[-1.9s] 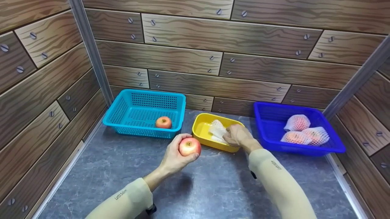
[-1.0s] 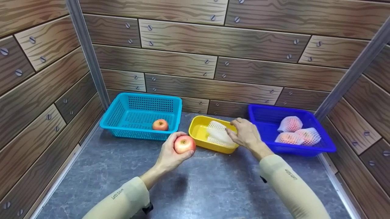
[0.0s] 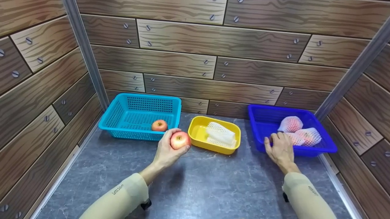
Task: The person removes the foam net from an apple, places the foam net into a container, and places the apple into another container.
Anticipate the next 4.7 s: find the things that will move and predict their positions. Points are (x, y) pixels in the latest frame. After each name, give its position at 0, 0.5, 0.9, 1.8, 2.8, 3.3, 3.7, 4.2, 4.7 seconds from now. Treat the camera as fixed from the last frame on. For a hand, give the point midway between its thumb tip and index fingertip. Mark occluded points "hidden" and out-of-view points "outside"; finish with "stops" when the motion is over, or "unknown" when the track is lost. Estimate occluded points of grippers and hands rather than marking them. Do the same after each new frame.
red-yellow apple: (180, 141) (170, 128) (157, 115) (142, 117) (146, 123) (145, 124) stops
left hand: (192, 140) (181, 128) (167, 116) (151, 119) (153, 126) (152, 123) (155, 118) (166, 125) (171, 132)

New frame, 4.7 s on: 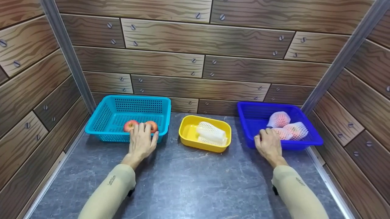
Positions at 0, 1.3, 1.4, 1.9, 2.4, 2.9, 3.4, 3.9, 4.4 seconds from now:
red apple: (283, 134) (283, 134) (283, 134) (273, 132) (271, 132) (270, 131) (271, 131) (270, 120) (256, 119)
white foam net: (283, 134) (283, 134) (283, 134) (270, 131) (268, 130) (266, 130) (267, 129) (266, 119) (251, 120)
right hand: (263, 138) (283, 131) (284, 132) (282, 134) (279, 133) (277, 135) (278, 133) (275, 123) (261, 121)

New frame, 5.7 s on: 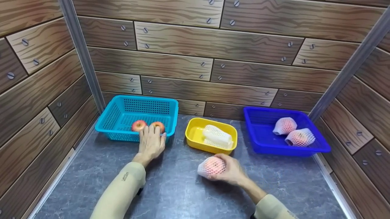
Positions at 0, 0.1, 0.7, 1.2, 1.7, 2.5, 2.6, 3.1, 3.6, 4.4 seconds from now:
red apple: (213, 167) (212, 169) (211, 171) (212, 170) (214, 164) (213, 161) (214, 161) (213, 164) (211, 166) (204, 165)
left hand: (169, 135) (169, 136) (169, 136) (171, 136) (184, 145) (204, 168) (206, 167) (212, 167) stops

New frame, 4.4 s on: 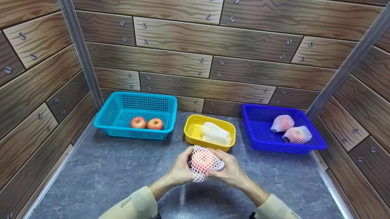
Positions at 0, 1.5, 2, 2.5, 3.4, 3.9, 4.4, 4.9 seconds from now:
red apple: (203, 161) (190, 159) (178, 153) stops
white foam net: (205, 162) (206, 160) (209, 144) (208, 131) (201, 129) (198, 131) stops
left hand: (211, 164) (202, 160) (189, 153) stops
right hand: (210, 163) (222, 159) (225, 149) (223, 135) (209, 133) (208, 136) stops

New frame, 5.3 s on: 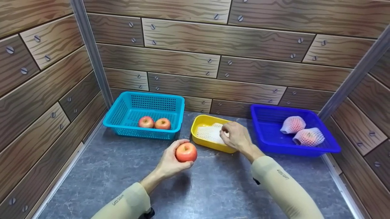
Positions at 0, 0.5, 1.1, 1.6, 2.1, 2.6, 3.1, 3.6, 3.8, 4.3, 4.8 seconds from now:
red apple: (186, 153) (186, 151) (183, 139) (175, 119) (165, 103) (164, 104) (170, 111) stops
left hand: (197, 153) (197, 151) (194, 140) (185, 121) (175, 105) (172, 108) (177, 116) (176, 118) (175, 114) (176, 112) (173, 122)
right hand: (227, 135) (257, 135) (269, 143) stops

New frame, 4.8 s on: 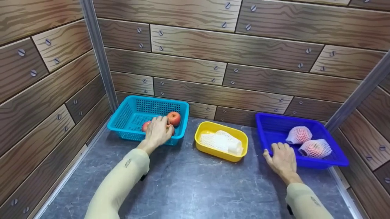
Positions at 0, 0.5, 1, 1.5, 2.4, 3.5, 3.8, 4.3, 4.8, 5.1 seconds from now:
apple wrapped in white foam net: (316, 148) (316, 148) (316, 148) (316, 148) (316, 148) (315, 146) (315, 146) (313, 146) (316, 139) (317, 135)
left hand: (177, 128) (181, 135) stops
right hand: (273, 152) (273, 152) (273, 152) (273, 153) (301, 144) (315, 149) stops

